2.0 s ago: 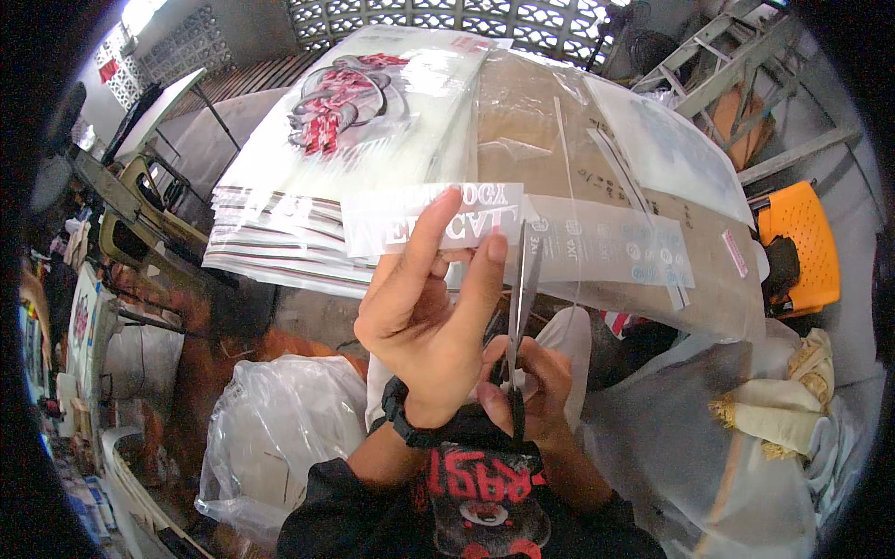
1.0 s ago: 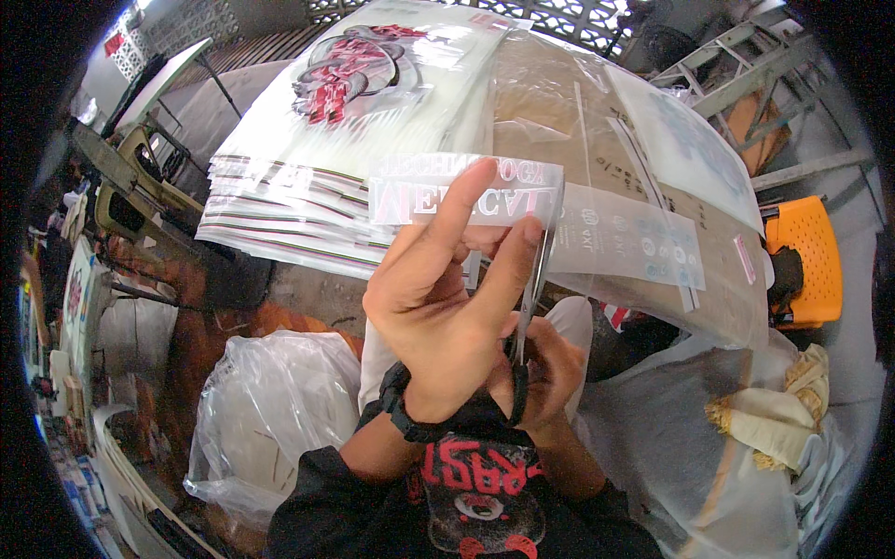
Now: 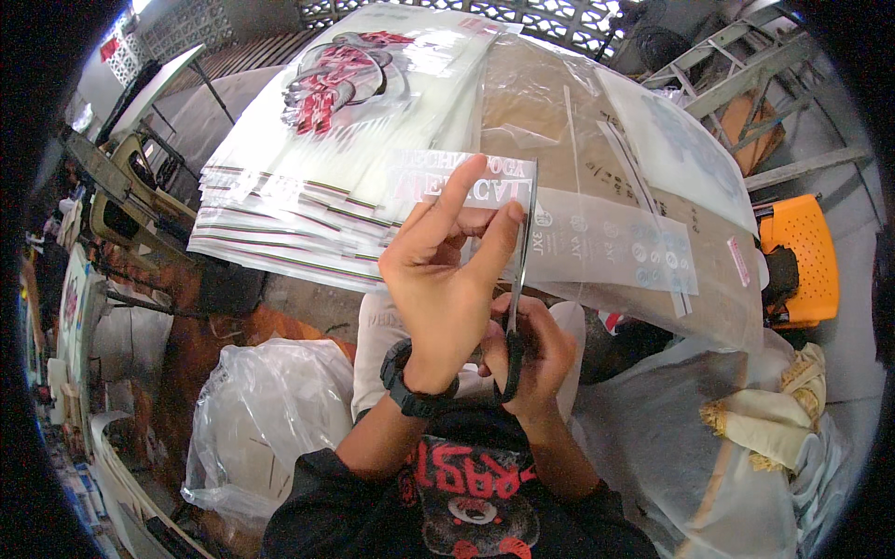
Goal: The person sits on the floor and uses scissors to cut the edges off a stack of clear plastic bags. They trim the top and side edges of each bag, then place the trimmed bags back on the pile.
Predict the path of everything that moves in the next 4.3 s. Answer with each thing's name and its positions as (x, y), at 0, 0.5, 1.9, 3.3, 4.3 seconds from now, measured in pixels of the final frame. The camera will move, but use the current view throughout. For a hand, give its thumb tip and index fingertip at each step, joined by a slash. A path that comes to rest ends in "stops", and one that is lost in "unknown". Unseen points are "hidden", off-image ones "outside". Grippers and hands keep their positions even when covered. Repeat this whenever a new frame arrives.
black-handled scissors: (516, 286) (555, 208) (553, 141) stops
small Medical Technology label: (463, 180) (454, 173) (749, 267) hidden hidden
film strip with blue and white size labels: (613, 240) (613, 240) (613, 240) (613, 240) (716, 219)
left hand: (511, 219)/(476, 164) (473, 211)/(355, 133) (456, 263)/(457, 219) (478, 334)/(486, 308) (507, 301)/(515, 295)
right hand: (480, 325)/(493, 309) (538, 237)/(567, 210) (748, 272)/(750, 278) (728, 242)/(729, 214) (759, 266)/(762, 253)

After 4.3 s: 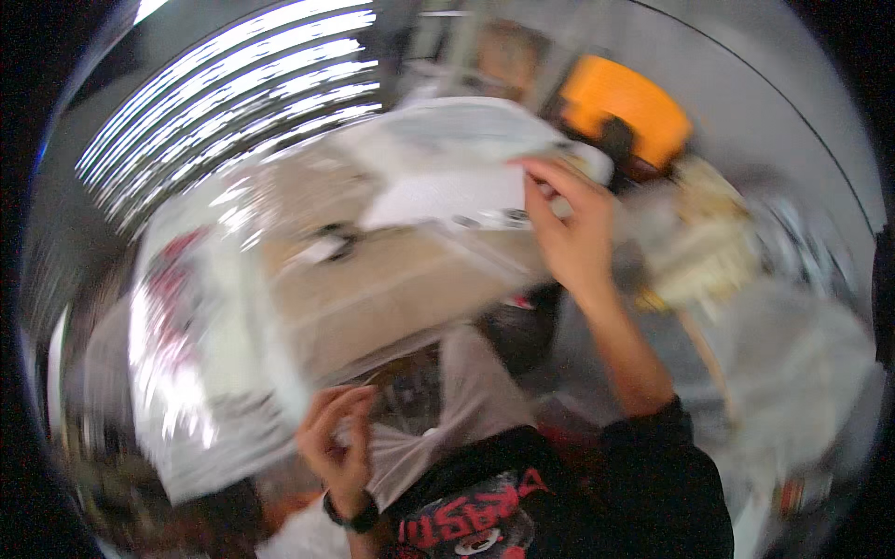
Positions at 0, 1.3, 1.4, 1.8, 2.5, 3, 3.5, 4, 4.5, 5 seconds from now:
black-handled scissors: (329, 243) (329, 243) (329, 243) (329, 243) (313, 244) (394, 272) (506, 332) (484, 353) (466, 352) (447, 350)
bunch of thin film offcuts: (473, 254) (394, 232) (382, 256) (417, 280) outside hidden hidden hidden hidden hidden
large film sheet with red microscope print: (196, 314) (196, 314) (196, 314) (196, 314) (196, 314) (196, 314) (196, 314) (185, 331) (370, 185) (248, 319)
left hand: (358, 400)/(360, 392) (412, 289)/(360, 250) (420, 301)/(366, 250) (412, 314)/(403, 284) outside (214, 410)/(197, 388) (211, 406)/(194, 378) (84, 323)/(84, 328) (149, 50)/(148, 49) (121, 261)/(110, 264)
right hand: (515, 193)/(512, 179) (395, 284)/(400, 235) (401, 285)/(400, 248) (426, 210)/(423, 231) (330, 242)/(320, 229) (429, 283)/(415, 267) (524, 378)/(515, 327) (503, 381)/(493, 343) (555, 343)/(552, 328) (445, 368)/(437, 358)

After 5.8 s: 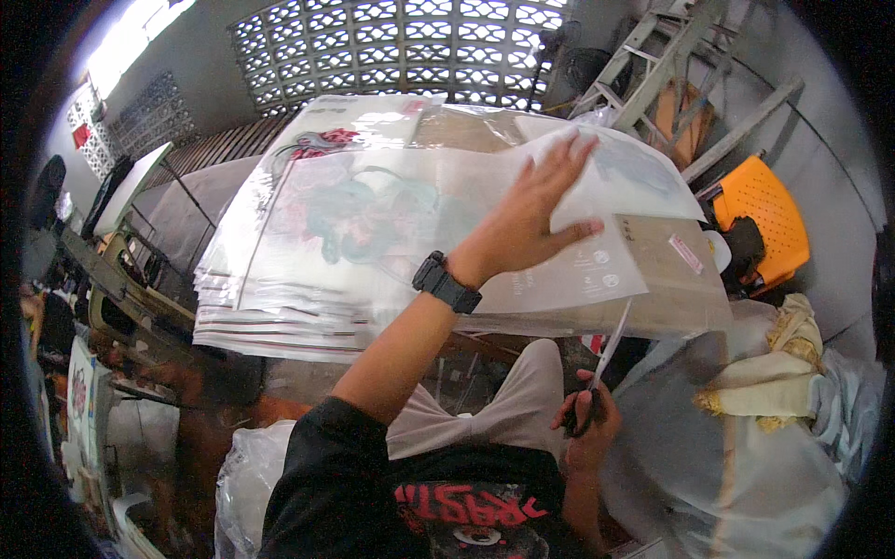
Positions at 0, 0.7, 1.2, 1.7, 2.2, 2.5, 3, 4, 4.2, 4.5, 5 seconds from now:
black-handled scissors: (596, 377) (503, 399) (498, 400) (500, 401) (494, 364) (495, 364) (494, 367) (487, 314) (486, 306) (485, 293) (483, 281)
large film sheet with red microscope print: (420, 224) (399, 231) hidden hidden hidden (396, 231) (394, 235) stops
film strip with white size labels and title: (587, 245) (537, 242) hidden hidden hidden (528, 245) (529, 245) (522, 241) stops
left hand: (581, 219)/(571, 151) (423, 265)/(411, 214) unknown
right hand: (591, 392)/(578, 379) (485, 432)/(483, 414) (486, 426)/(481, 416) (494, 419)/(482, 420) (489, 380)/(479, 379) (489, 380)/(480, 380) (483, 387)/(481, 380) (485, 335)/(497, 312) (487, 324)/(497, 301) (481, 306)/(496, 293) (483, 296)/(497, 285)

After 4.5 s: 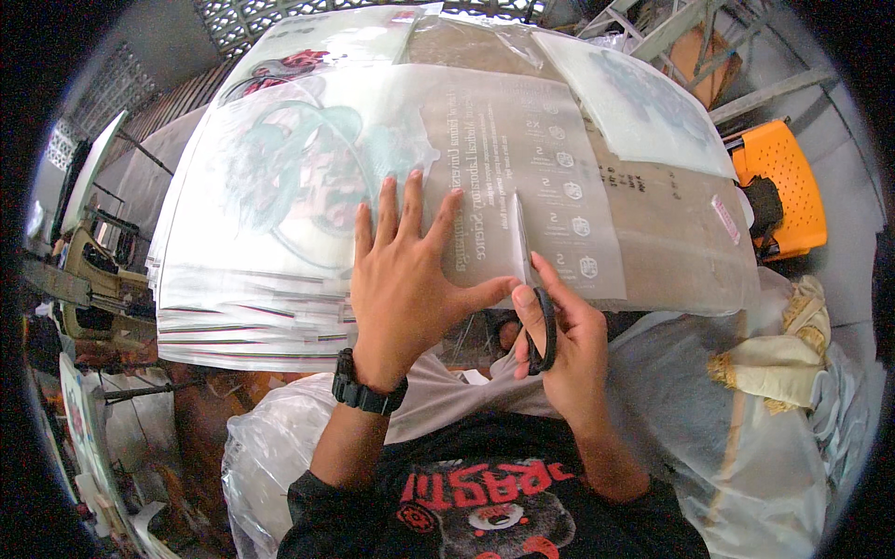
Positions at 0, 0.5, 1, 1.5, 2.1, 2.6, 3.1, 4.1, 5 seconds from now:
black-handled scissors: (529, 284) (528, 267) (527, 257) (531, 241) (527, 220) (526, 204) (554, 280) (596, 376) (565, 391)
large film sheet with red microscope print: (378, 179) (377, 178) (372, 174) hidden hidden (361, 177) (376, 208) (401, 234) (405, 303)
film strip with white size labels and title: (566, 193) (562, 192) (562, 190) hidden hidden (556, 157) (583, 204) (594, 247) (616, 270)
right hand: (517, 292)/(526, 261) (518, 276)/(528, 251) (515, 260)/(528, 237) (517, 250)/(529, 230) (514, 221)/(523, 210) (513, 203)/(523, 192) (542, 295)/(551, 264) (578, 417)/(559, 371) (549, 431)/(541, 401)

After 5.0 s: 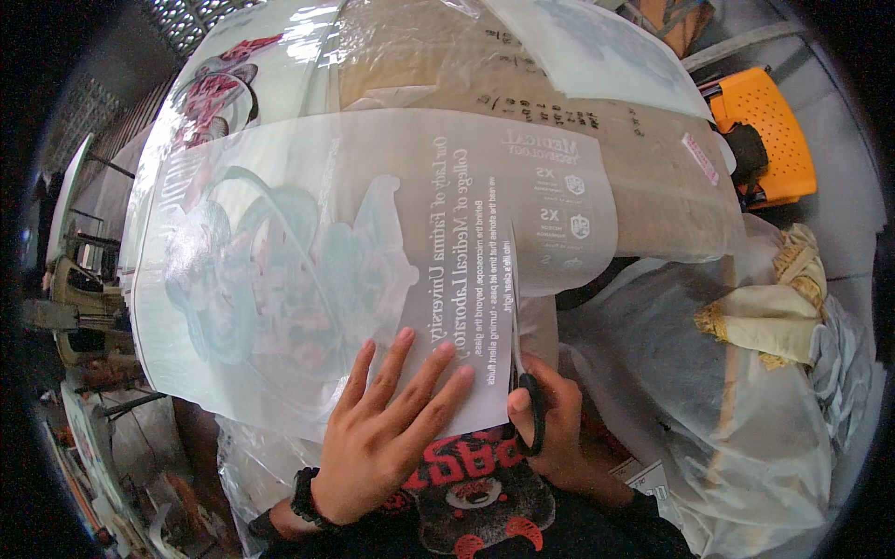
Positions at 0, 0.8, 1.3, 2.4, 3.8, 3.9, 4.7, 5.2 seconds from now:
black-handled scissors: (519, 349) (517, 355) (519, 345) (526, 308) (517, 292) (518, 295) (514, 270) (510, 249)
large film sheet with red microscope print: (333, 268) (331, 271) (336, 273) (325, 288) (328, 300) (327, 304) (323, 303) (313, 305)
film strip with white size labels and title: (562, 210) (560, 214) (563, 216) (564, 221) (564, 230) (566, 232) (562, 225) (562, 224)
left hand: (434, 417)/(463, 372) (438, 418)/(464, 370) (442, 429)/(468, 383) (426, 450)/(453, 413) (445, 470)/(470, 428) (445, 471)/(470, 429) (443, 470)/(468, 429) (425, 463)/(445, 432)
right hand: (500, 395)/(497, 362) (499, 398)/(498, 371) (504, 384)/(501, 349) (513, 344)/(507, 330) (498, 316)/(492, 303) (498, 317)/(492, 304) (492, 292)/(493, 292) (492, 260)/(490, 290)

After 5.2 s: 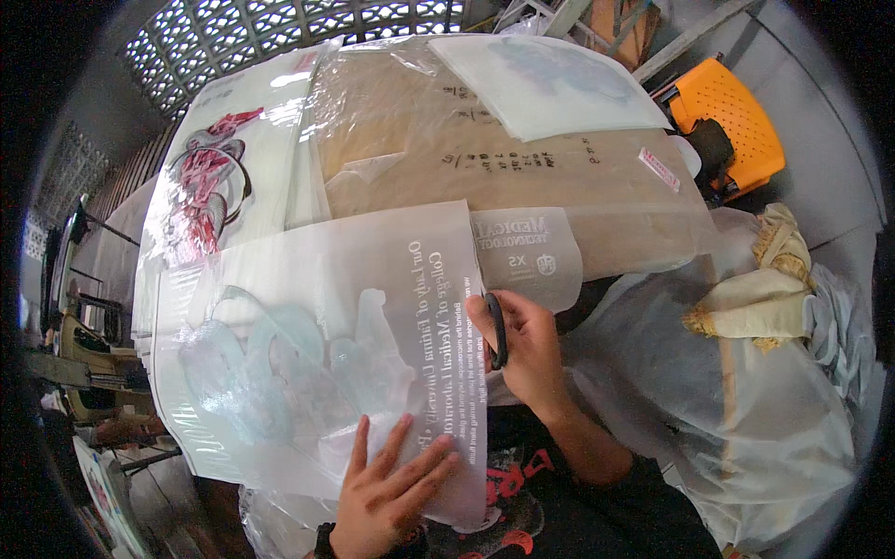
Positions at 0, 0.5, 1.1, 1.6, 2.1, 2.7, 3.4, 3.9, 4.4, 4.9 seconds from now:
black-handled scissors: (487, 291) (559, 183) (598, 218) (604, 299) (517, 366) (526, 333) (507, 366) (514, 378) (509, 362) (505, 363)
large film sheet with red microscope print: (322, 356) (187, 239) (366, 136) (327, 188) (318, 208) (290, 160) (269, 207) (327, 208) (319, 216) (320, 213)
film strip with white size labels and title: (529, 263) (570, 253) (584, 223) (622, 222) stops
left hand: (434, 487)/(449, 457) (97, 306)/(89, 263) (318, 265)/(328, 203) (346, 296)/(341, 231) (358, 355)/(370, 307) (179, 9)/outside (334, 240)/(318, 204) (429, 262)/(417, 230) (434, 268)/(420, 229) (435, 265)/(417, 224)
right hand: (471, 303)/(475, 329) (546, 175)/(533, 202) (624, 244)/(612, 208) (598, 302)/(594, 266) (524, 418)/(497, 385) (516, 358)/(504, 341) (502, 391)/(488, 375) (496, 406)/(491, 383) (502, 378)/(488, 377) (493, 382)/(487, 384)

